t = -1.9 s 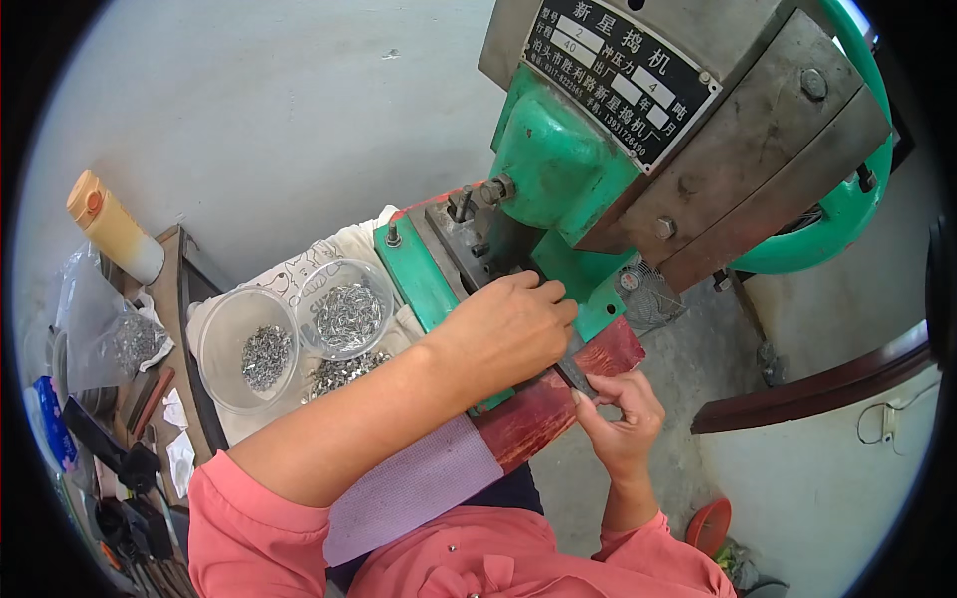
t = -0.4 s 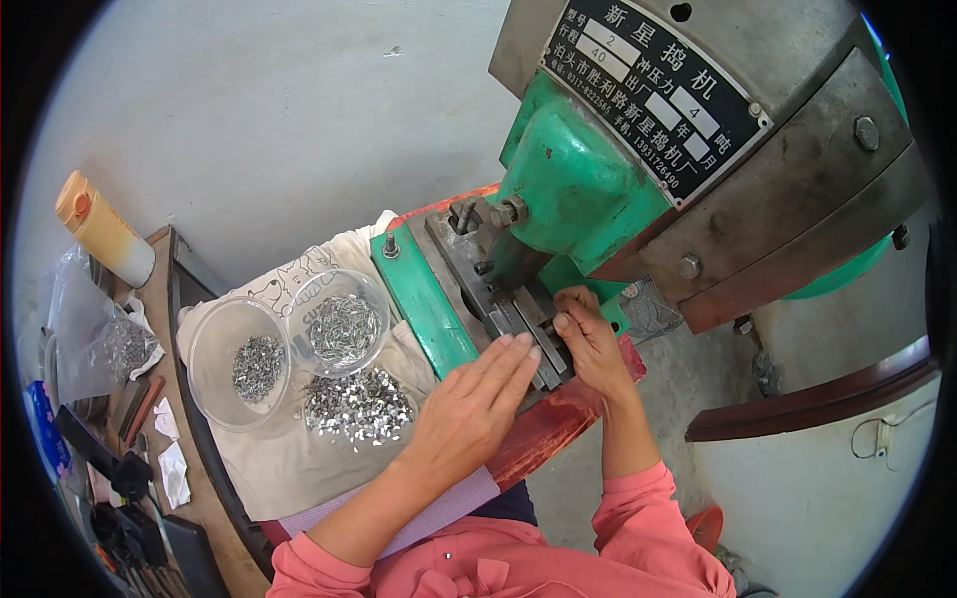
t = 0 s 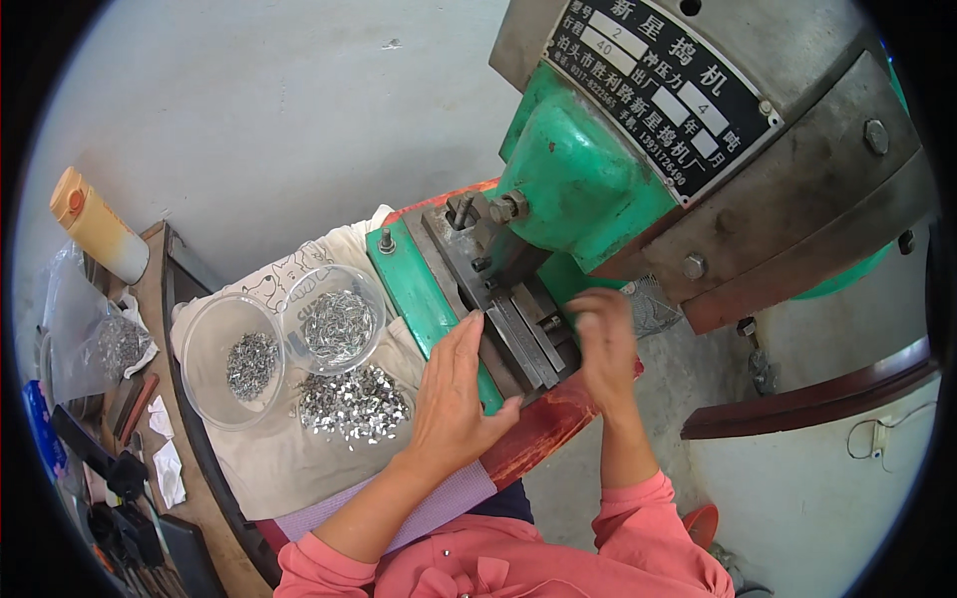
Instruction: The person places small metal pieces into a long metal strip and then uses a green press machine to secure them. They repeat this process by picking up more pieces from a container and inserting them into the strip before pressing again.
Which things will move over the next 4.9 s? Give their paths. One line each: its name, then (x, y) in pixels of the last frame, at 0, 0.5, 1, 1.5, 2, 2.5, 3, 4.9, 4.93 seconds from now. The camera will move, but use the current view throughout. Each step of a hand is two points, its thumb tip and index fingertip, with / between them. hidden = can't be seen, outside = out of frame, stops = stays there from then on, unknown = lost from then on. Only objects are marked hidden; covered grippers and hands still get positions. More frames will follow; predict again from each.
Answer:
slotted metal strip: (522, 341) (517, 340) (506, 304) (502, 305) (507, 302) (506, 299) (506, 307) (512, 343) (520, 341)
plain flat metal cover strip: (525, 338) (520, 337) (509, 301) (505, 301) (510, 299) (509, 296) (509, 304) (515, 340) (524, 338)
sliding steel die block: (534, 335) (529, 333) (520, 302) (517, 304) (520, 302) (519, 299) (519, 306) (527, 339) (535, 335)
green press flywheel: (849, 272) (859, 268) (851, 264) (867, 269) (851, 281) (875, 263) (836, 274) (794, 253) (794, 253)
left hand: (509, 398)/(478, 310) (521, 393)/(479, 309) (508, 339)/(468, 261) (507, 336)/(468, 256) (511, 336)/(470, 252) (510, 331)/(469, 252) (513, 340)/(473, 261) (502, 414)/(477, 337) (507, 413)/(483, 337)
right hand: (576, 315)/(575, 305) (839, 254)/(835, 239) (895, 108)/(883, 111) (861, 242)/(854, 229) (893, 207)/(881, 199) (872, 240)/(861, 228) (888, 201)/(880, 193) (549, 319)/(546, 331) (551, 318)/(549, 331)

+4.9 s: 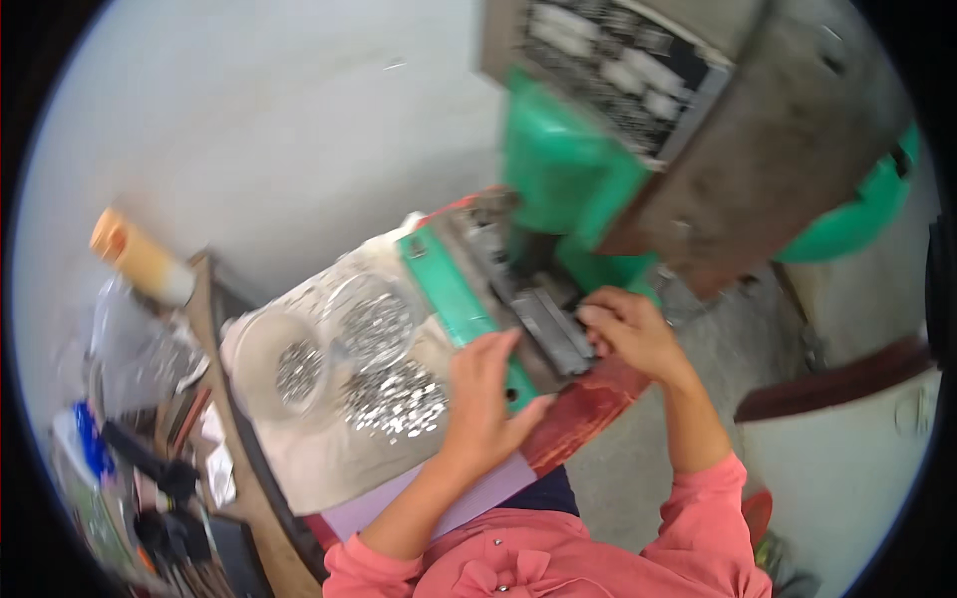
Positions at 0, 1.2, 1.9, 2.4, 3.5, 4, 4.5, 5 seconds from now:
slotted metal strip: (550, 332) (589, 328) (514, 411) (299, 331) (432, 489) (422, 493) stops
plain flat metal cover strip: (553, 329) (599, 316) (538, 393) (272, 319) hidden (471, 448) stops
left hand: (540, 403)/(510, 330) (558, 414)/(542, 351) (482, 397)/(495, 398) (261, 347)/(258, 318) (410, 510)/(398, 492) (405, 512)/(391, 494) (387, 445)/(378, 438) (387, 477)/(376, 474)
right hand: (578, 307)/(578, 320) (607, 369)/(610, 362) (542, 421)/(539, 397) (316, 324)/(309, 274) (466, 463)/(463, 456) (425, 469)/(423, 464) (402, 351)/(396, 343) (414, 443)/(409, 437)

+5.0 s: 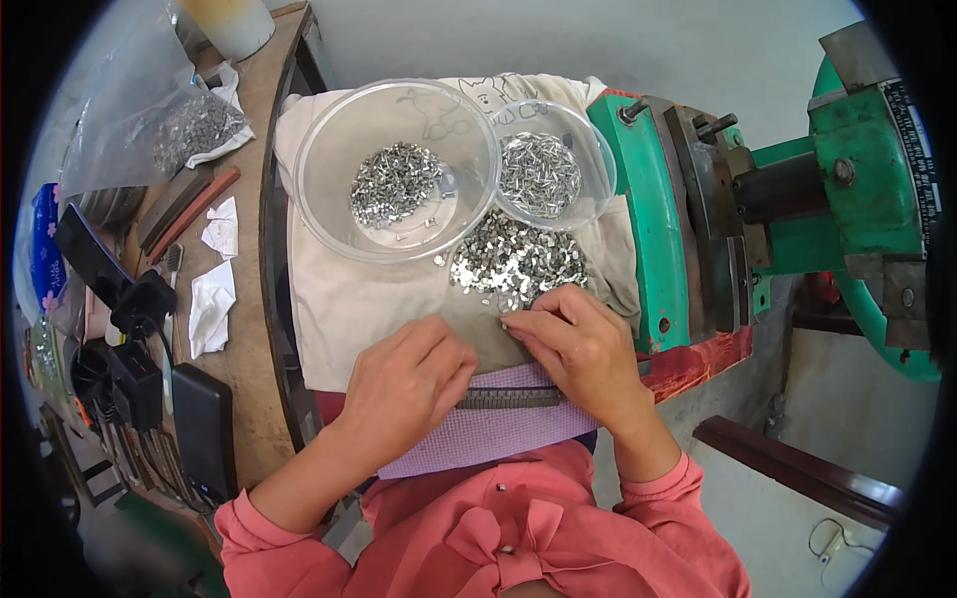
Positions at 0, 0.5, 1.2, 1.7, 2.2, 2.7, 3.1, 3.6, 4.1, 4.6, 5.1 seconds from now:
left hand: (464, 366)/(457, 360) (458, 412)/(457, 390) (468, 417)/(463, 393) (471, 331)/(467, 314) (477, 316)/(468, 311) (463, 405)/(461, 398) (477, 407)/(474, 399) (472, 413)/(468, 395) (477, 412)/(476, 399) (481, 418)/(478, 391) (475, 408)/(470, 383)
right hand: (520, 334)/(520, 324) (508, 376)/(513, 367) (515, 325)/(516, 315) (514, 334)/(520, 327) (504, 397)/(505, 387) (506, 321)/(508, 310) (509, 350)/(508, 339) (524, 393)/(512, 379) (512, 388)/(509, 379) (524, 370)/(520, 355) (496, 311)/(501, 304)

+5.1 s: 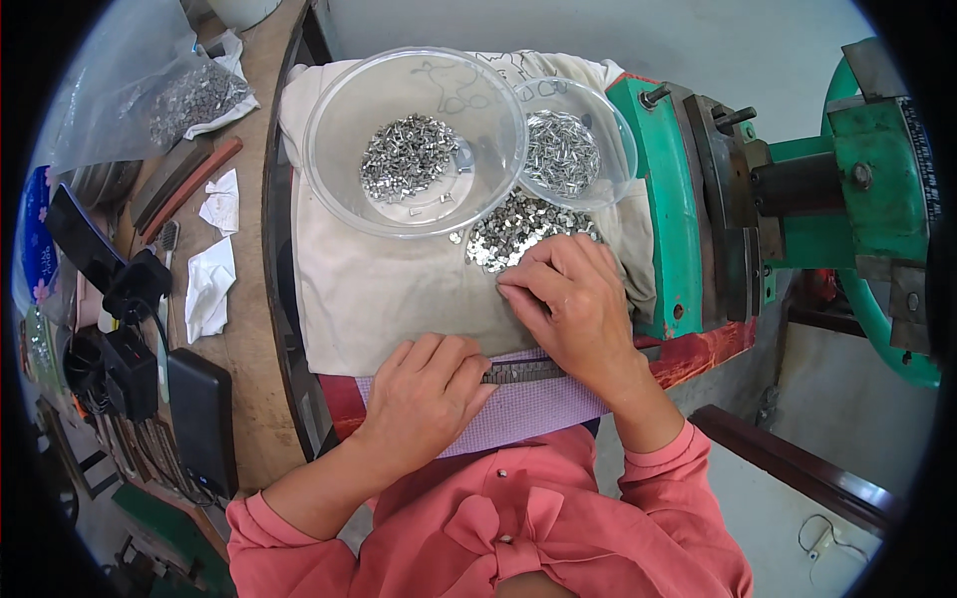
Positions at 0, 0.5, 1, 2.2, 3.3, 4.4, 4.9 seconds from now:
left hand: (485, 391)/(481, 365) (492, 387)/(495, 372) (491, 382)/(489, 370) (497, 382)/(496, 371) (481, 387)/(482, 367) (460, 386)/(467, 376) (470, 388)/(473, 368)
right hand: (510, 291)/(515, 284) (507, 296)/(512, 287) (513, 299)/(508, 288) (517, 293)/(522, 283) (538, 342)/(541, 332) (533, 378)/(536, 368) (524, 292)/(527, 282)

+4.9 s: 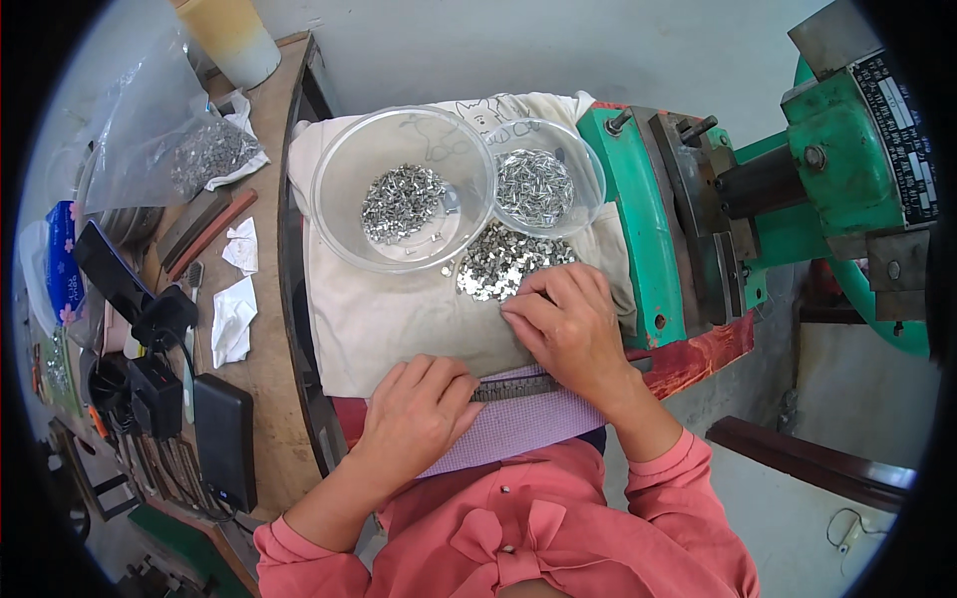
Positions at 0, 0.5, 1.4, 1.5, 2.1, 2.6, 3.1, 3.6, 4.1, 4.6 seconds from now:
left hand: (470, 408)/(470, 388) (465, 371)/(466, 352) (478, 341)/(475, 330) (481, 337)/(477, 328) (461, 342)/(471, 324) (453, 338)/(469, 322) (454, 339)/(470, 325) (475, 345)/(475, 338) (469, 381)/(469, 373) (494, 396)/(491, 388)
right hand: (514, 316)/(514, 308) (502, 340)/(514, 332) (534, 380)/(537, 372) (536, 395)/(536, 386) (536, 342)/(538, 331) (540, 349)/(536, 336) (543, 342)/(545, 330) (553, 378)/(557, 368) (536, 400)/(535, 389) (540, 391)/(541, 381)

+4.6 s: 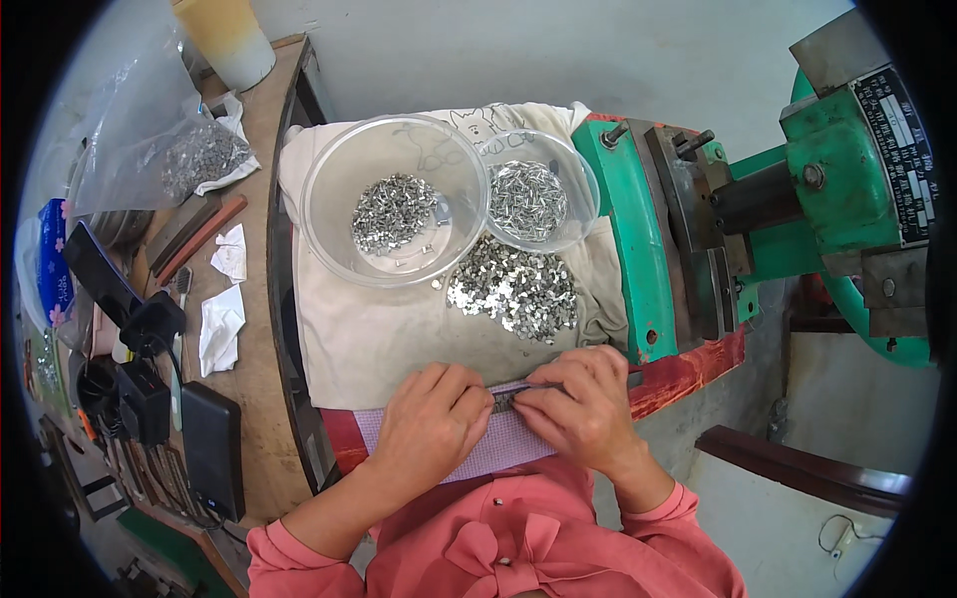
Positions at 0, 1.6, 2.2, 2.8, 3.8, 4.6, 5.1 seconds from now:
left hand: (484, 410)/(480, 401) (478, 424)/(479, 399) (479, 416)/(477, 401) (482, 424)/(475, 394) (467, 421)/(467, 405) (460, 419)/(464, 402) (458, 412)/(459, 392)
right hand: (530, 405)/(531, 395) (530, 344)/(533, 335) (526, 404)/(529, 395) (518, 413)/(518, 402) (514, 368)/(512, 360) (516, 410)/(513, 400) (550, 460)/(550, 450)

